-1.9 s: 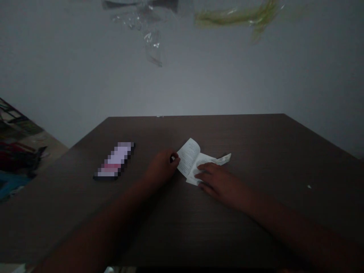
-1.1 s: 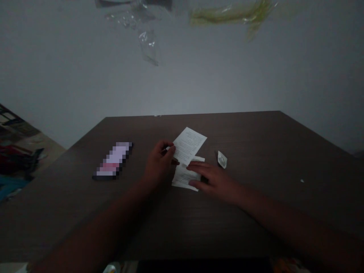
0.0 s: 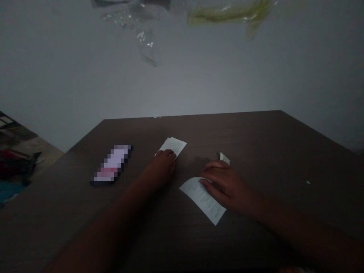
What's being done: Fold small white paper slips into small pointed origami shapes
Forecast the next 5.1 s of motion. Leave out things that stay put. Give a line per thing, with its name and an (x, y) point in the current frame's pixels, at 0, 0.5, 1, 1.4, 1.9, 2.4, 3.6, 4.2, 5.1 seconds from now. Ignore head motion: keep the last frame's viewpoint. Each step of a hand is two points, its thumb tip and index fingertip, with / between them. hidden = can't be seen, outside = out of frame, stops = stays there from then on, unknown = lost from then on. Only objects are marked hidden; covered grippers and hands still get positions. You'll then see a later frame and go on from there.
single white printed paper slip: (205, 199) (220, 190) (212, 177) (207, 174) (219, 185) (211, 184) (200, 175) (196, 175) (196, 177)
stack of white paper slips: (171, 149) (164, 153) stops
small pointed white origami shape: (225, 159) (225, 159) (213, 151) (199, 149) (201, 151) (198, 148) stops
left hand: (174, 163)/(177, 161) (188, 169)/(190, 169) (190, 178)/(191, 168) (190, 180)/(194, 167) (191, 178)/(193, 170) (182, 170)/(180, 167) (198, 191)/(193, 183) (199, 182)/(195, 184) (187, 181)/(188, 187)
right hand: (202, 179)/(198, 185) (213, 168)/(215, 176) (209, 160)/(206, 167) (206, 156)/(199, 161) (208, 166)/(205, 169) (204, 166)/(202, 169) (206, 176)/(212, 171) (203, 170)/(205, 173) (204, 183)/(192, 184)

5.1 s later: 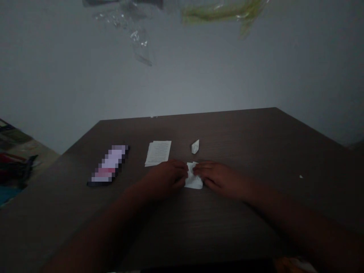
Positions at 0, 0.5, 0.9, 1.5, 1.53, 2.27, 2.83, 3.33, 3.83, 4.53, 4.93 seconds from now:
left hand: (184, 179)/(185, 185) (183, 179)/(185, 189) (181, 175)/(187, 178) (181, 177)/(187, 181) (181, 177)/(187, 181) (178, 178)/(189, 182) (176, 179)/(189, 180) (181, 179)/(187, 179) unknown
right hand: (201, 180)/(189, 182) (197, 185)/(187, 183) (197, 185)/(188, 181) (198, 181)/(188, 177) (198, 181)/(188, 177) (198, 183)/(186, 179) (198, 182)/(186, 179) (196, 181)/(187, 182) (200, 174)/(195, 177) (200, 168)/(197, 169) (197, 170)/(196, 171)

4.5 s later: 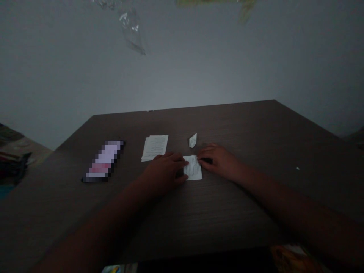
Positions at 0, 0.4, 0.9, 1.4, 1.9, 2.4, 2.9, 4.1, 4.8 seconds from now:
right hand: (198, 162)/(194, 163) (194, 164)/(193, 165) (199, 171)/(198, 175) (197, 164)/(194, 159) (200, 165)/(197, 152) (200, 155)/(203, 151) (201, 174)/(202, 159) (200, 164)/(204, 156) (200, 154)/(205, 152)

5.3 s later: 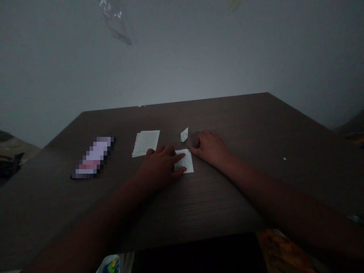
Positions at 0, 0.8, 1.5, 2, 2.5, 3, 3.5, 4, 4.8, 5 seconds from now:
single white printed paper slip: (184, 162) (184, 170) stops
left hand: (183, 169)/(184, 156) (182, 176)/(189, 164) (184, 181)/(190, 163) (183, 179)/(189, 163) (185, 177)/(191, 164) (184, 180)/(189, 165) stops
right hand: (189, 147)/(195, 144) (189, 173)/(187, 168) (192, 168)/(193, 162) (196, 157)/(198, 153) (190, 177)/(188, 165) (194, 168)/(192, 162) (196, 166)/(194, 158) (191, 185)/(184, 167) (197, 162)/(195, 155) (194, 172)/(191, 162)

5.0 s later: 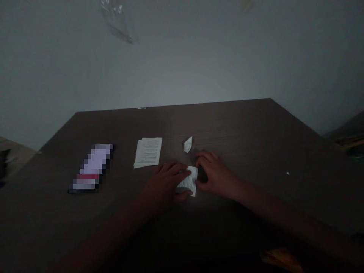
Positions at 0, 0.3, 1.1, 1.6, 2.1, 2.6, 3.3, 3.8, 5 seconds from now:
right hand: (197, 181)/(194, 171) (199, 172)/(198, 167) (194, 191)/(190, 173) (197, 185)/(194, 172) (201, 168)/(202, 167) (199, 169)/(196, 168) (199, 197)/(193, 168) (200, 169)/(196, 165) (199, 194)/(193, 177)

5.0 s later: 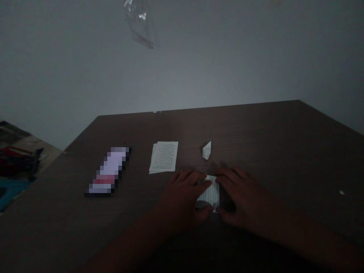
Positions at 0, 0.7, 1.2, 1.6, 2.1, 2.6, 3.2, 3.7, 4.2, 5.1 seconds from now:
left hand: (208, 208)/(212, 184) (214, 210)/(213, 184) (214, 210)/(213, 184) (214, 210)/(213, 183) (211, 207)/(212, 183) (207, 206)/(210, 181) (205, 204)/(209, 180) (205, 202)/(208, 180) (204, 200)/(208, 176) (197, 183)/(203, 171)
right hand: (219, 207)/(211, 186) (221, 177)/(222, 178) (222, 176)/(223, 179) (221, 177)/(223, 180) (222, 181)/(221, 180) (220, 204)/(216, 191) (216, 185)/(218, 181) (217, 170)/(214, 168) (213, 181)/(210, 176) (214, 195)/(200, 176)

